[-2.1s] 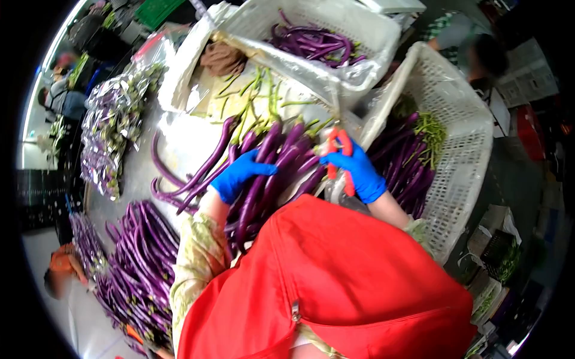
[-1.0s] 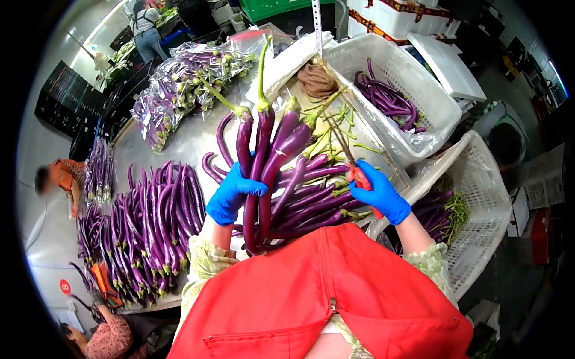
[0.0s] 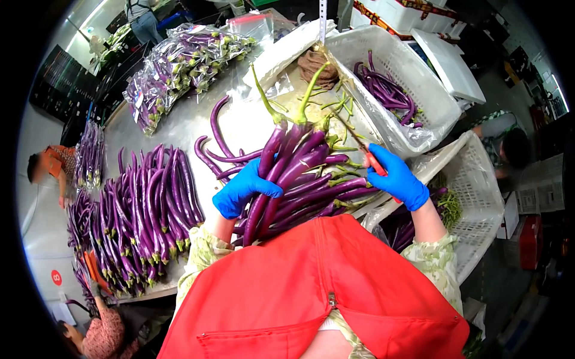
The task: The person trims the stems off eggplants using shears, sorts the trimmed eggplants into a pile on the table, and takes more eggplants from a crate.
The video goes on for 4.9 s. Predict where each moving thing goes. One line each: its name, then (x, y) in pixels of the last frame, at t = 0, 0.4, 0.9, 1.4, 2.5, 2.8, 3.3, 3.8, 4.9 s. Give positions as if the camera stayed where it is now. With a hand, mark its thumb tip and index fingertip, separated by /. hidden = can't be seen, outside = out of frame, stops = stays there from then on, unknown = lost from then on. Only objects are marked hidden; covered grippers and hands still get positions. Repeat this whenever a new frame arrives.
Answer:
red-handled shears: (367, 151) (363, 149) (370, 151) (402, 130) (377, 153) (396, 167) (406, 186) (410, 185) (412, 176)
bunch of long purple eggplants: (279, 171) (297, 183) (309, 194) (247, 155) (150, 205) (150, 205) (150, 205) (150, 205) hidden
bunch of long purple eggplants: hidden hidden hidden hidden (286, 207) (286, 207) (306, 179) (310, 204) (321, 165)
left hand: (282, 193)/(289, 157) (300, 209)/(313, 169) (316, 220)/(332, 179) (257, 180)/(259, 140) (136, 194)/(135, 187) (303, 210)/(310, 185) (297, 186)/(308, 164) (315, 213)/(306, 207) (333, 174)/(334, 157)
right hand: (369, 174)/(365, 145) (372, 172)/(363, 145) (389, 167)/(374, 145) (398, 147)/(398, 122) (369, 176)/(369, 153) (384, 188)/(387, 166) (395, 203)/(398, 182) (396, 202)/(400, 182) (398, 190)/(403, 170)

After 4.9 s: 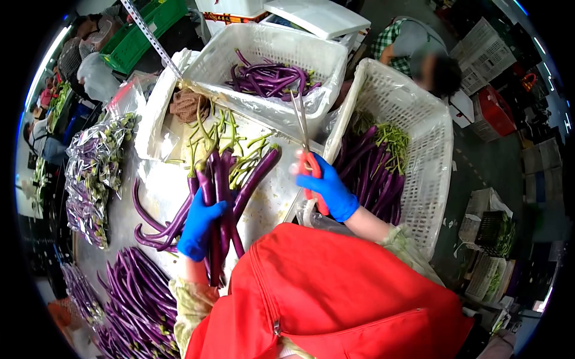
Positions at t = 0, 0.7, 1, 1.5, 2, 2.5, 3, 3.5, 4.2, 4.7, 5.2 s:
red-handled shears: (306, 153) (235, 164) (238, 164) (242, 166) (247, 163) (256, 173) (253, 179) (256, 178) (263, 177) (273, 174) (275, 161)
bunch of long purple eggplants: (216, 202) (216, 227) (219, 219) (234, 225) (227, 219) (200, 230) (202, 231) (206, 231) (215, 234) (226, 228) (221, 236)
left hand: (229, 204)/(225, 186) (217, 220)/(224, 203) (217, 206)/(225, 199) (233, 222)/(240, 211) (232, 218)/(232, 197) (205, 227)/(210, 206) (207, 228)/(212, 210) (207, 230)/(213, 212) (222, 236)/(229, 228) (233, 228)/(240, 227) (218, 242)/(224, 224)
right hand: (298, 177)/(295, 152) (228, 191)/(225, 170) (230, 192)/(230, 166) (243, 190)/(231, 171) (251, 189)/(241, 168) (272, 193)/(257, 170) (268, 200)/(252, 178) (273, 197)/(257, 176) (283, 189)/(263, 172) (293, 184)/(267, 168) (281, 175)/(268, 155)

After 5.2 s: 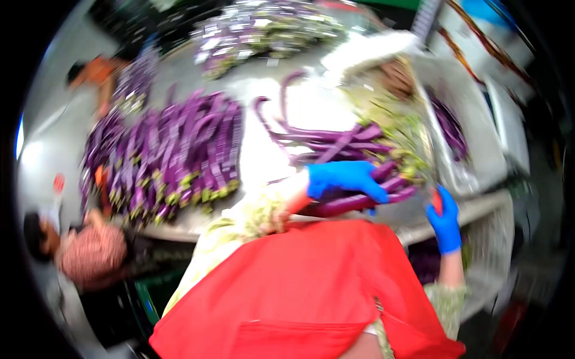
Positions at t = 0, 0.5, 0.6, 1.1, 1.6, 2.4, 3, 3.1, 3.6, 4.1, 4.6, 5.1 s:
red-handled shears: (436, 193) (430, 183) (429, 182) (438, 189) (441, 196) (430, 193) (414, 187) (413, 183) (417, 180) (424, 181) (430, 187) (429, 182)
bunch of long purple eggplants: (355, 190) (148, 118) (163, 128) (194, 129) (194, 129) hidden hidden hidden hidden hidden hidden hidden
bunch of long purple eggplants: hidden (328, 156) (328, 156) (328, 156) (328, 156) (344, 147) (336, 128) (338, 130) (345, 138) (358, 151) (359, 146) (366, 169)
left hand: (384, 200)/(388, 192) (137, 132)/(142, 118) (145, 147)/(151, 134) (161, 150)/(174, 135) (246, 109)/(255, 99) (368, 154)/(363, 137) (364, 134)/(358, 115) (363, 138)/(357, 117) (363, 152)/(357, 127) (383, 166)/(381, 143) (388, 157)/(386, 137) (391, 180)/(389, 178)
right hand: (429, 205)/(437, 185) (420, 199)/(426, 179) (418, 197)/(424, 177) (423, 202)/(429, 186) (426, 206)/(432, 192) (418, 203)/(423, 190) (404, 205)/(410, 188) (403, 200)/(408, 184) (406, 198)/(412, 180) (415, 195)/(420, 177) (421, 207)/(430, 189) (425, 199)/(432, 174)

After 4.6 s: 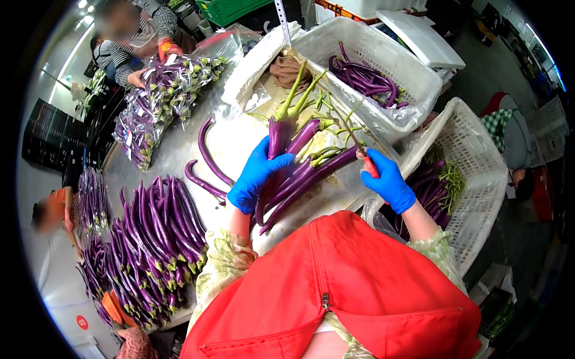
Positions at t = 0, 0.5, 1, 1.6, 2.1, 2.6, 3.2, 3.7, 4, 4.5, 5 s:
red-handled shears: (361, 151) (353, 149) (354, 156) (366, 142) (340, 146) (350, 152) (357, 157) (346, 156) (345, 159) (317, 158) (304, 153)
bunch of long purple eggplants: (279, 157) (294, 174) (295, 179) (155, 172) (137, 224) (141, 223) (130, 220) (140, 224) (140, 224) hidden hidden
curved purple eggplant: hidden hidden hidden (226, 160) (226, 160) (226, 160) (226, 160) (226, 160) (232, 160) (225, 132) (238, 153)
left hand: (294, 157)/(288, 139) (304, 178)/(309, 172) (303, 178)/(308, 173) (135, 179)/(135, 161) (126, 254)/(132, 235) (133, 230)/(136, 227) (140, 225)/(129, 231) (140, 207)/(121, 206) (227, 164)/(227, 150) (217, 140)/(219, 124) (227, 161)/(230, 145)
right hand: (363, 174)/(363, 152) (361, 166)/(350, 141) (359, 167)/(353, 152) (364, 162)/(360, 144) (343, 166)/(338, 146) (349, 169)/(343, 151) (356, 175)/(352, 154) (345, 172)/(341, 152) (342, 176)/(341, 154) (317, 176)/(311, 163) (306, 171)/(302, 159)

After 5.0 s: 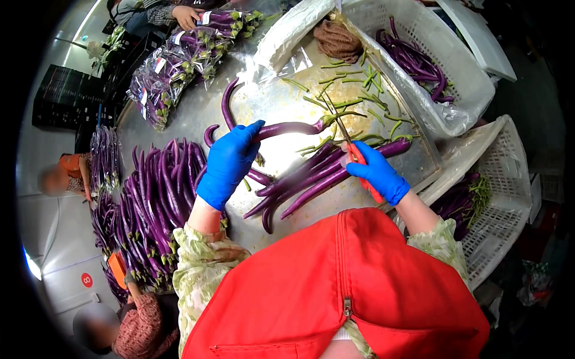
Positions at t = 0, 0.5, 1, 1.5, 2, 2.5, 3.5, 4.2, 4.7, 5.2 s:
red-handled shears: (349, 144) (365, 148) (380, 155) (367, 157) (362, 165) (370, 168) (392, 169) (428, 159) (435, 156) (452, 162)
curved purple eggplant: (270, 131) (234, 148) hidden hidden hidden hidden hidden hidden hidden hidden
bunch of curved purple eggplants: (235, 139) (235, 139) (245, 164) (213, 131) (258, 145) (144, 188) stops
bunch of slender purple eggplants: (301, 175) (301, 175) (301, 175) (301, 175) (301, 175) (301, 175) (301, 175) (307, 169) (316, 175) (311, 175)
left hand: (257, 143)/(262, 125) (224, 140)/(237, 134) (237, 167)/(246, 158) (220, 147)/(216, 132) (266, 175)/(265, 155) (131, 193)/(129, 185) (142, 218)/(138, 213) (302, 178)/(301, 165) (320, 186)/(313, 177) (319, 191)/(317, 181)
right hand: (348, 166)/(344, 149) (362, 167)/(358, 150) (373, 173)/(370, 157) (363, 182)/(360, 158) (359, 193)/(363, 159) (363, 190)/(362, 166) (382, 189)/(381, 166) (415, 176)/(419, 155) (421, 172)/(424, 154) (437, 171)/(441, 154)

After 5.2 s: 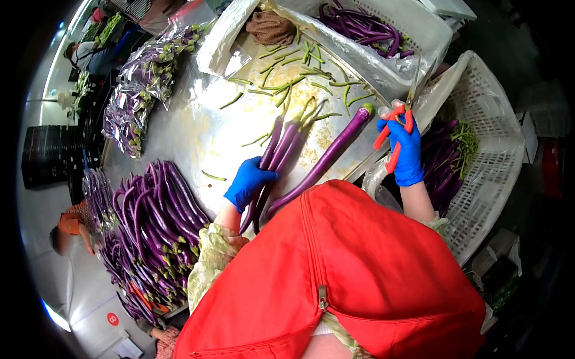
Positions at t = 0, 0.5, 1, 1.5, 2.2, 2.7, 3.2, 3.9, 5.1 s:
red-handled shears: (407, 109) (339, 122) (338, 142) (310, 133) (314, 137) (329, 130) (305, 135) (318, 129) (374, 102)
bunch of slender purple eggplants: (273, 162) (272, 154) (244, 145) (258, 154) (270, 170) (254, 163) (268, 171) (267, 160) hidden
left hand: (277, 175)/(275, 166) (271, 164)/(263, 158) (239, 164)/(232, 157) (246, 179)/(241, 172) (247, 193)/(246, 181) (244, 190)/(239, 182) (255, 195)/(251, 185) (245, 193)/(238, 182) (148, 176)/(149, 161)
right hand: (391, 123)/(393, 104) (337, 146)/(337, 119) (343, 164)/(336, 138) (318, 157)/(311, 132) (324, 163)/(316, 132) (337, 150)/(326, 125) (318, 147)/(305, 126) (321, 146)/(315, 123) (365, 123)/(368, 101)

